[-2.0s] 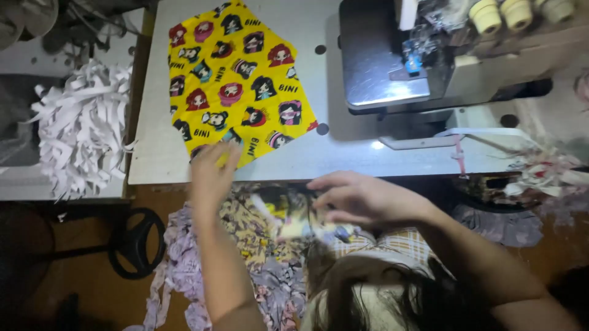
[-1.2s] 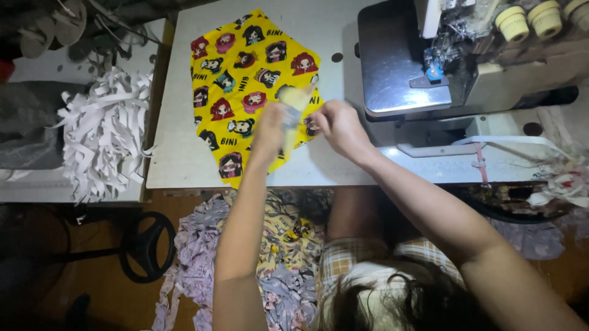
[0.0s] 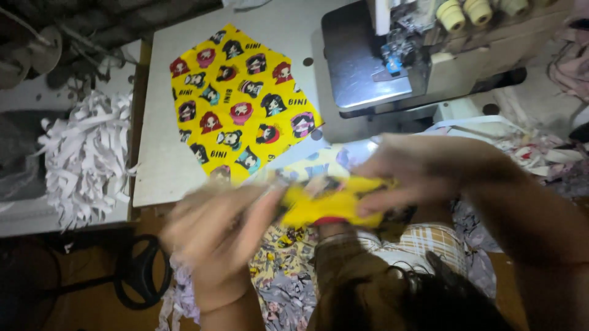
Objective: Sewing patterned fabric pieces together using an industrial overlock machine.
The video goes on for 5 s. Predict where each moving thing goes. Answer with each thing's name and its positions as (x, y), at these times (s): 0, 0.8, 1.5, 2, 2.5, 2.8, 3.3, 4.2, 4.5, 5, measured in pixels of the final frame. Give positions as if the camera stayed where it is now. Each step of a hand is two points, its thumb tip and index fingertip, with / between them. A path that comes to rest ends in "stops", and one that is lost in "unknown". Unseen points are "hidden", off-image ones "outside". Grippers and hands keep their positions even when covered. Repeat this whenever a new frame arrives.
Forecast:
yellow cartoon-print fabric panel: (331, 198) (366, 141) (374, 103) (358, 137) (358, 137) (358, 137) (374, 124) (405, 99) (380, 127) (342, 171)
yellow cartoon-print fabric panel: hidden hidden (352, 145) (234, 237) (355, 221) (368, 141) (382, 136) (370, 121) (357, 110) (361, 115)
left hand: (275, 184)/(269, 188) (388, 81)/(381, 81) (315, 158)/(323, 160) (152, 249)/(154, 257) (270, 215)/(255, 196) (327, 65)/(342, 57) (400, 68)/(391, 58) (385, 149)/(353, 93) (362, 96)/(340, 70) (342, 71)/(326, 53)
right hand: (364, 212)/(369, 210) (401, 80)/(400, 75) (424, 89)/(409, 107) (415, 205)/(425, 208) (430, 210)/(422, 201) (395, 88)/(397, 76) (406, 137)/(413, 145) (401, 170)/(413, 183) (388, 129)/(390, 139) (388, 97)/(385, 108)

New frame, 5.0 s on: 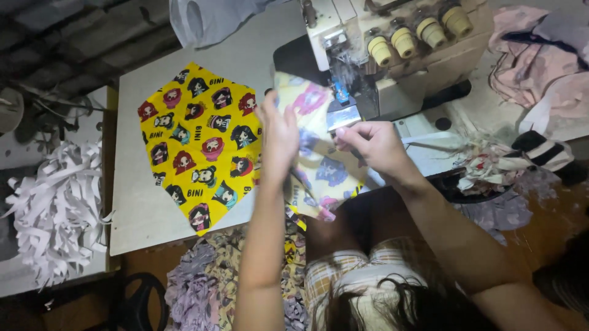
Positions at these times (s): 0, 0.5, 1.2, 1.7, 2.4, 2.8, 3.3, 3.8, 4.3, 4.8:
yellow cartoon-print fabric panel: (308, 200) (393, 150) (304, 283) (216, 306) hidden hidden hidden hidden hidden hidden
yellow cartoon-print fabric panel: (318, 147) (388, 151) hidden hidden hidden hidden hidden hidden hidden hidden
yellow cartoon-print fabric panel: (198, 145) (193, 134) (281, 214) (256, 254) (318, 164) (327, 161) (328, 160) (329, 163) (328, 154) (314, 156)
white elastic strip: (428, 138) (428, 138) (428, 138) (428, 138) (428, 138) (401, 133) (354, 92) (361, 118) (404, 108) (404, 108)
left hand: (293, 108)/(277, 91) (185, 175)/(178, 158) (245, 126)/(215, 122) (245, 273)/(234, 219) (343, 127)/(343, 108) (350, 127)/(347, 118) (339, 130)/(338, 128) (330, 119)/(331, 119) (304, 171)/(274, 160) (280, 166)/(264, 160)
right hand: (338, 129)/(338, 138) (392, 122)/(380, 119) (335, 321)/(312, 310) (384, 181)/(360, 159) (359, 167)/(369, 170) (416, 134)/(407, 131) (371, 118)/(360, 113) (392, 102)/(385, 102) (383, 138)/(385, 135) (347, 169)/(355, 181)

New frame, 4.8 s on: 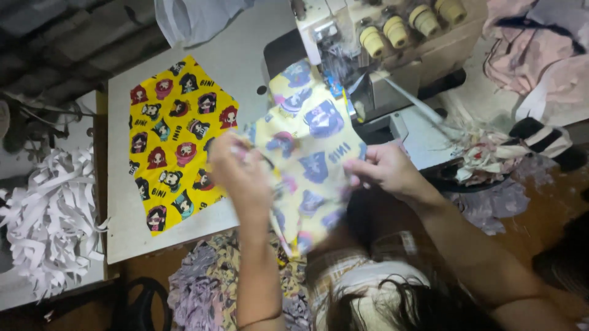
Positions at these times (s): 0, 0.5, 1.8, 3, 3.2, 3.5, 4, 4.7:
yellow cartoon-print fabric panel: (308, 152) (302, 124) (281, 195) (390, 185) (389, 185) (388, 185) (388, 185) (396, 175)
thin white sewing threads: hidden hidden hidden (332, 84) (330, 85) (319, 86) (322, 86) (361, 75)
left hand: (275, 164)/(259, 158) (287, 98)/(272, 86) (229, 158)/(225, 149) (309, 106)/(315, 88) stops
right hand: (343, 164)/(352, 175) (334, 133)/(332, 136) (343, 141)/(343, 134) (350, 83)/(353, 86) (351, 81)/(354, 83) (352, 82)/(354, 85) (355, 78)/(357, 87) (415, 68)/(414, 75)

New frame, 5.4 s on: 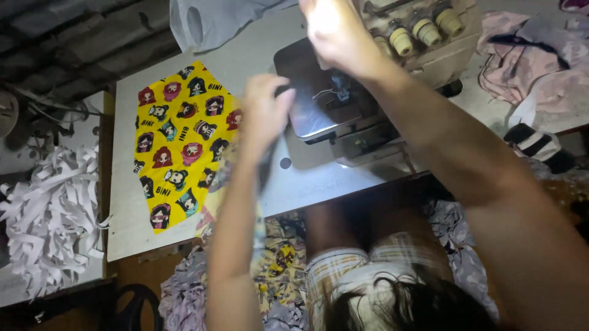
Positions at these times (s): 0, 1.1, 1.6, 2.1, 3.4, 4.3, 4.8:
yellow cartoon-print fabric panel: (230, 198) (232, 170) stops
thin white sewing threads: (322, 94) (325, 96) (319, 100) (341, 85) (340, 85) (337, 90) (316, 92)
left hand: (289, 91)/(287, 82) (329, 148)/(311, 111) (316, 119)/(307, 107) (343, 89)/(342, 87) (338, 89)/(339, 99) (328, 94)/(322, 112) (298, 97)/(293, 104)
right hand: (320, 26)/(318, 32) (463, 21)/(459, 19) unknown

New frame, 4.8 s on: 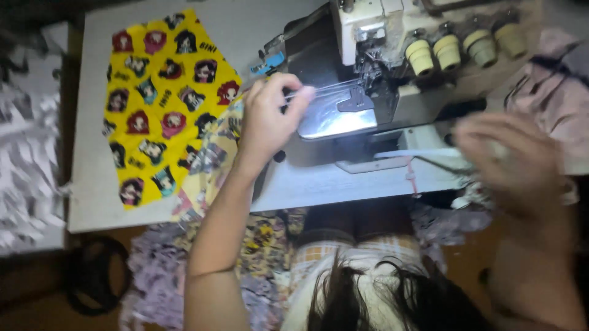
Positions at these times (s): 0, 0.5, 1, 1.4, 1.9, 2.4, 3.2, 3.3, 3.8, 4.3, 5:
overlock machine front cover: (428, 103) (425, 101) (396, 128) (442, 139) stops
thin white sewing threads: (331, 88) (324, 84) (330, 73) (333, 71) (340, 72) (342, 74) (344, 76) (343, 75) (317, 71) (301, 71) (319, 67)
left hand: (309, 92)/(301, 97) (300, 88)/(298, 92) (314, 79)/(313, 74) (312, 83)/(314, 79) (318, 84)/(320, 81) (320, 84)/(321, 81) (319, 84)/(320, 82) (319, 84)/(321, 83) (263, 57)/(271, 73) (245, 53)/(239, 63) (410, 153)/(402, 149)
right hand: (467, 139)/(465, 129) (392, 90)/(470, 62) (396, 151)/(394, 142) (362, 101)/(366, 113) (371, 93)/(372, 96) (366, 86)/(368, 89) (368, 95)/(366, 91) (370, 97)/(370, 93) (425, 89)/(424, 94) (440, 123)/(446, 130) (548, 186)/outside

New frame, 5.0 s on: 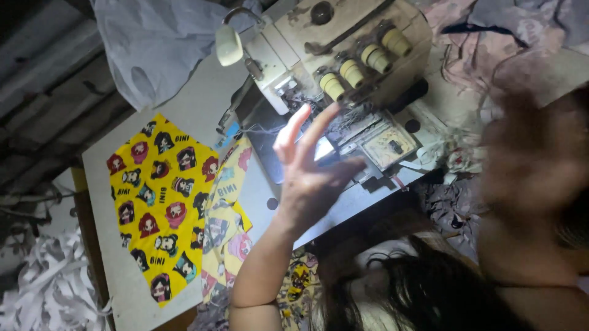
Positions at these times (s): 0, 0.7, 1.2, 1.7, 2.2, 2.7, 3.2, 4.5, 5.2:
thin white sewing threads: (258, 130) (258, 130) (269, 123) (288, 132) (288, 134) (287, 133) (287, 132) (285, 136) (281, 137)
left hand: (367, 163)/(357, 163) (320, 165)/(319, 134) (301, 148)/(288, 139) (296, 189)/(274, 161) (295, 188)/(273, 173) (293, 185)/(272, 173) (292, 183)/(271, 173) (291, 183)/(273, 175) (340, 158)/(336, 150)
right hand: (489, 145)/(500, 82) (339, 156)/(339, 163) (335, 147)/(333, 154) (321, 119)/(324, 122) (319, 119)/(322, 121) (321, 120)/(323, 123) (312, 115)/(314, 117) (321, 111)/(326, 123) (402, 129)/(401, 134)

